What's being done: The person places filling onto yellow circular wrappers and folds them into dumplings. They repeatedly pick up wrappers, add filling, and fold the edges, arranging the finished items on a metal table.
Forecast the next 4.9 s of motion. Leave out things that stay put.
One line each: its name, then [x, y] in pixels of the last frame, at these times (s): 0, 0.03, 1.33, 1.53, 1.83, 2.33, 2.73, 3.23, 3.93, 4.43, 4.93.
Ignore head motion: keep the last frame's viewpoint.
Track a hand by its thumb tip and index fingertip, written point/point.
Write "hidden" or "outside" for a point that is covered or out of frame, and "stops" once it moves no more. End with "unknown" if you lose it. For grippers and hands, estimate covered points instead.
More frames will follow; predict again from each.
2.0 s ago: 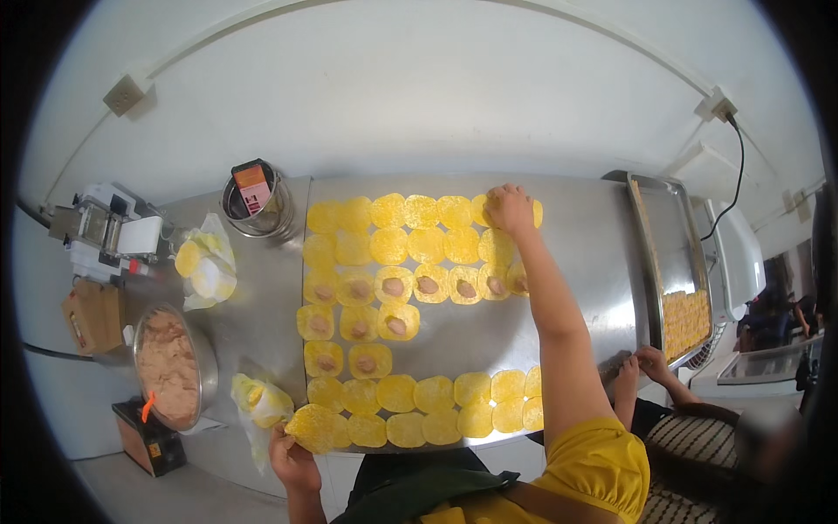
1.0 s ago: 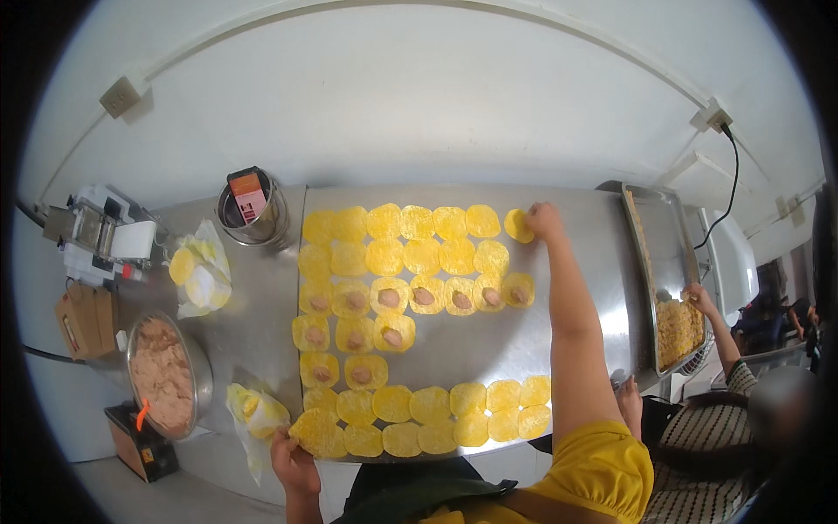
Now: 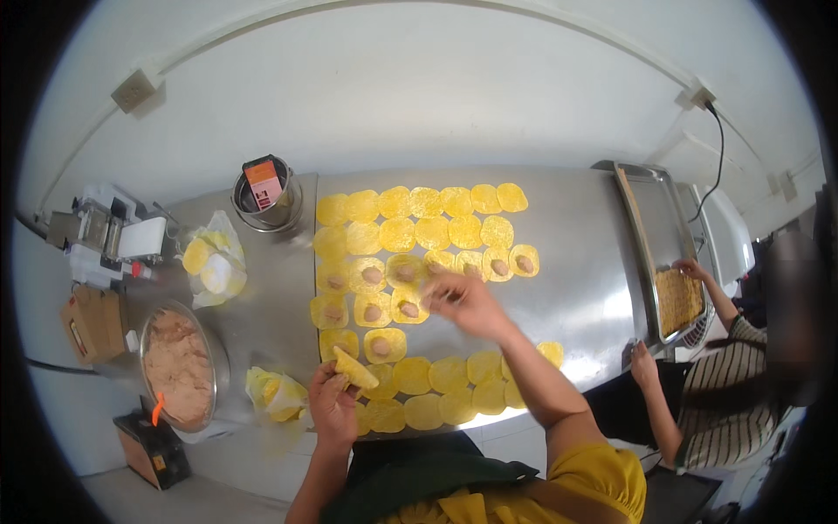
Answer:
yellow dumpling wrapper: hidden hidden hidden hidden hidden hidden [367, 336] [545, 191] [538, 188] stops
yellow dumpling wrapper: hidden hidden hidden hidden hidden hidden hidden hidden hidden [525, 204] [555, 190]
thin stack of yellow wrappers: [354, 369] [352, 361] [349, 407] [311, 391] [295, 376] [340, 379] [350, 350] [391, 322] [512, 215] [519, 210] [511, 215]
left hand: [337, 379]/[336, 362] [335, 378]/[333, 362] [338, 408]/[345, 400] [303, 393]/[310, 381] [284, 380]/[289, 367] [319, 386]/[329, 375] [328, 359]/[336, 347] [367, 330]/[372, 319] [499, 219]/[501, 215] [506, 211]/[507, 207] [496, 211]/[498, 207]
right hand: [468, 245]/[469, 233] [469, 249]/[470, 239] [350, 426]/[349, 402] [306, 409]/[319, 366] [291, 389]/[319, 334] [333, 398]/[394, 339] [385, 344]/[402, 323] [557, 189]/[556, 186] [532, 200]/[523, 201] [544, 196]/[540, 195] [569, 178]/[571, 175]

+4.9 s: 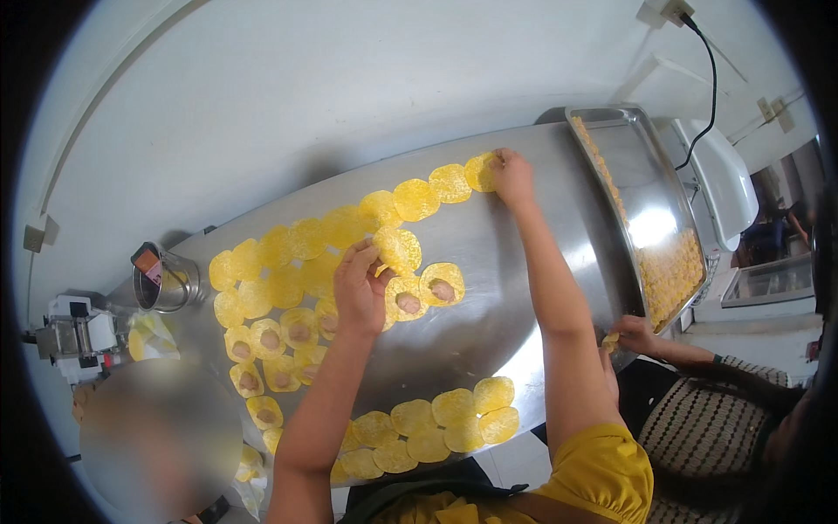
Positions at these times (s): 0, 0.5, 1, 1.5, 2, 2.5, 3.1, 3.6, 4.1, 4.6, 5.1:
yellow dumpling wrapper: hidden hidden hidden hidden [514, 142] [516, 163] stops
thin stack of yellow wrappers: [397, 249] [424, 231] [416, 224] [415, 234] [390, 267] [359, 305] [436, 230] [448, 228] [438, 237] stops
thin stack of yellow wrappers: hidden hidden hidden hidden hidden hidden hidden hidden hidden [245, 456] [210, 457]
left hand: [372, 250]/[377, 242] [415, 246]/[421, 238] [425, 249]/[426, 239] [435, 250]/[422, 249] [367, 278]/[367, 261] [338, 310]/[342, 290] [311, 363]/[312, 353] [287, 423]/[287, 413] [215, 515]/[209, 512] [235, 523]/[231, 518] [218, 491]/[209, 480]
right hand: [496, 155]/[500, 149] [432, 250]/[426, 234] [436, 237]/[428, 240] [440, 230]/[431, 248] [523, 131]/[520, 132] [508, 168]/[516, 163] [439, 227]/[445, 211] [448, 226]/[457, 208] [194, 427]/[188, 418] [236, 454]/[237, 443] [225, 470]/[228, 467]

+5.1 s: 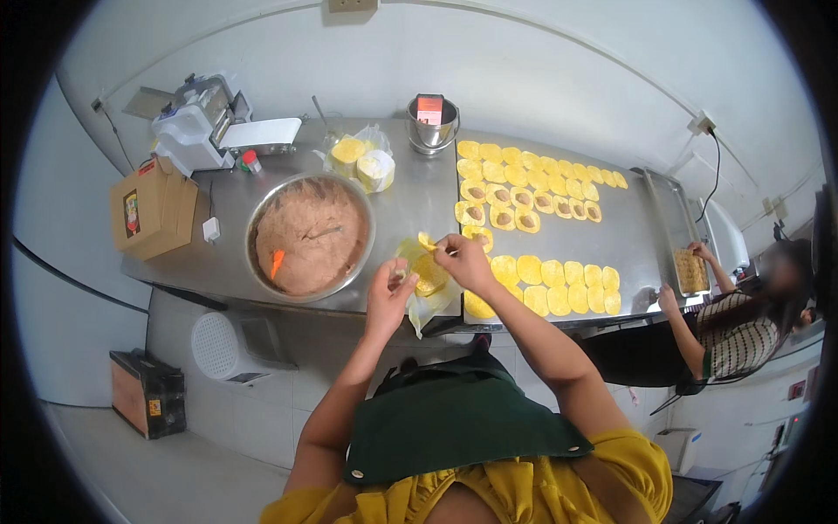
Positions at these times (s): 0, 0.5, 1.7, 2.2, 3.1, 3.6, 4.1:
thin stack of yellow wrappers: [427, 244] [448, 286] [446, 240] [415, 244] [452, 244] [521, 217] [599, 200]
left hand: [416, 277]/[409, 265] [449, 290]/[442, 280] [437, 248]/[439, 244] [399, 236]/[407, 237] [440, 227]/[450, 234] [518, 203]/[523, 206] [601, 200]/[596, 192]
right hand: [436, 260]/[438, 261] [458, 280]/[457, 281] [461, 247]/[457, 233] [389, 228]/[383, 205] [610, 205]/[610, 201] [611, 192]/[613, 190] [614, 203]/[609, 195]

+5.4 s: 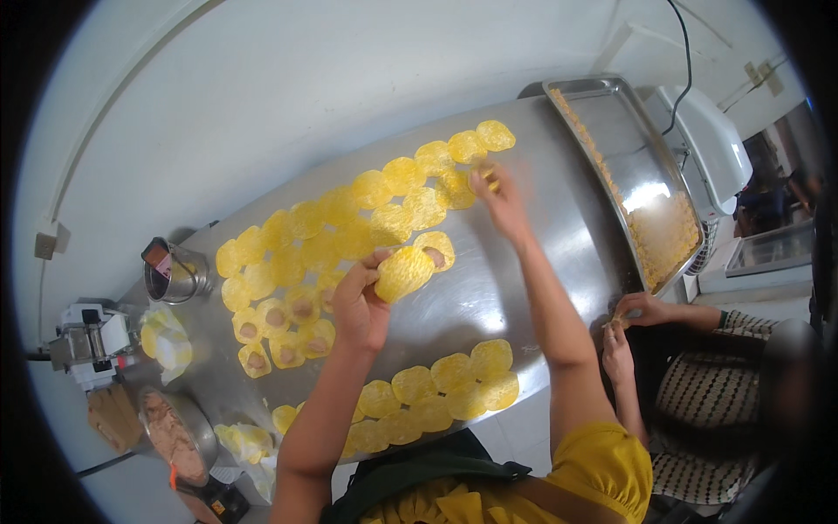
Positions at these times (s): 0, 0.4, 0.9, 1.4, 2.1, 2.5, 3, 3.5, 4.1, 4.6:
thin stack of yellow wrappers: [403, 272] [533, 151] [516, 165] stops
yellow dumpling wrapper: hidden hidden hidden hidden hidden hidden hidden [230, 460] [305, 395] [480, 226]
thin stack of yellow wrappers: hidden hidden hidden hidden [248, 441] [216, 461] [218, 491] [211, 474] [253, 435] [255, 408]
left hand: [373, 270]/[386, 252] [362, 294]/[353, 277] [345, 333]/[339, 321] [287, 408]/[277, 402] [241, 485]/[240, 480] [219, 471]/[214, 462] [220, 495]/[212, 480] [214, 476]/[210, 469] [244, 440]/[246, 437] [241, 416]/[242, 408]
right hand: [470, 186]/[468, 171] [532, 159]/[534, 149] [518, 161]/[522, 154] [331, 351]/[325, 342] [264, 453]/[261, 447] [217, 463]/[223, 461] [219, 493]/[219, 490] [221, 482]/[223, 480] [306, 408]/[309, 401] [499, 236]/[502, 225]

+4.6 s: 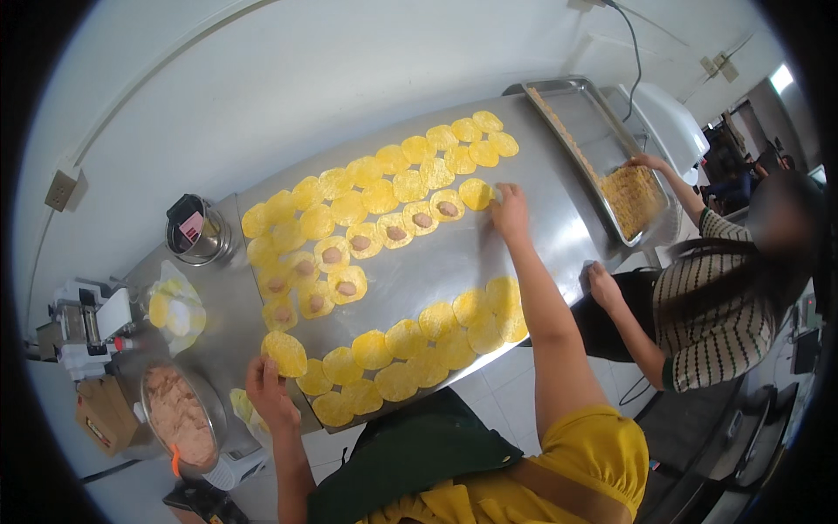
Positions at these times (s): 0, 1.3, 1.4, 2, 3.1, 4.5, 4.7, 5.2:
yellow dumpling wrapper: hidden hidden hidden hidden [421, 312] [519, 170] stops
thin stack of yellow wrappers: [284, 354] [356, 280] [354, 281] [217, 399] [240, 416] [345, 333] [346, 336] [319, 339]
left hand: [269, 364]/[269, 356] [343, 296]/[332, 276] [340, 297]/[330, 278] [219, 404]/[211, 393] [223, 417]/[223, 412] [319, 334]/[322, 332] [316, 337]/[319, 334] [310, 356]/[297, 343]
right hand: [495, 195]/[497, 187] [501, 176]/[503, 171] [502, 175]/[504, 170] [219, 397]/[219, 387] [440, 277]/[438, 272] [527, 164]/[522, 154] [520, 163]/[516, 153] [404, 262]/[395, 251]

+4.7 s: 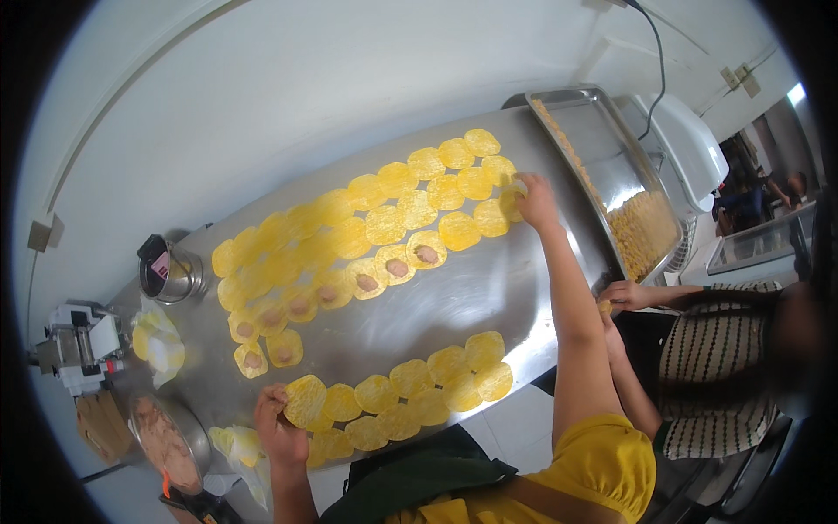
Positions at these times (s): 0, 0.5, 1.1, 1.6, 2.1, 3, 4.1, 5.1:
thin stack of yellow wrappers: [306, 402] [281, 404] [230, 462] [237, 478] [223, 477] [272, 432] [297, 413] [300, 399]
yellow wrapper with filling: [284, 348] [284, 348] [284, 348] [284, 348] [268, 370] [560, 297] stops
yellow wrapper with filling: [426, 250] [426, 250] [426, 250] [426, 250] [426, 250] [426, 250] [545, 225] [544, 184]
yellow wrapper with filling: [395, 265] [395, 265] [395, 265] [395, 265] [395, 265] [395, 265] [395, 265] [517, 267]
left hand: [277, 403]/[279, 400] [272, 418]/[260, 404] [221, 460]/[217, 450] [226, 474]/[229, 466] [214, 476]/[212, 469] [263, 438]/[263, 433] [286, 419]/[284, 418] [290, 409]/[290, 402]
right hand: [516, 195]/[513, 182] [365, 333]/[354, 321] [227, 458]/[229, 454] [234, 478]/[237, 473] [313, 349]/[309, 336] [445, 291]/[452, 275] [560, 226]/[556, 220] [544, 282]/[537, 265]

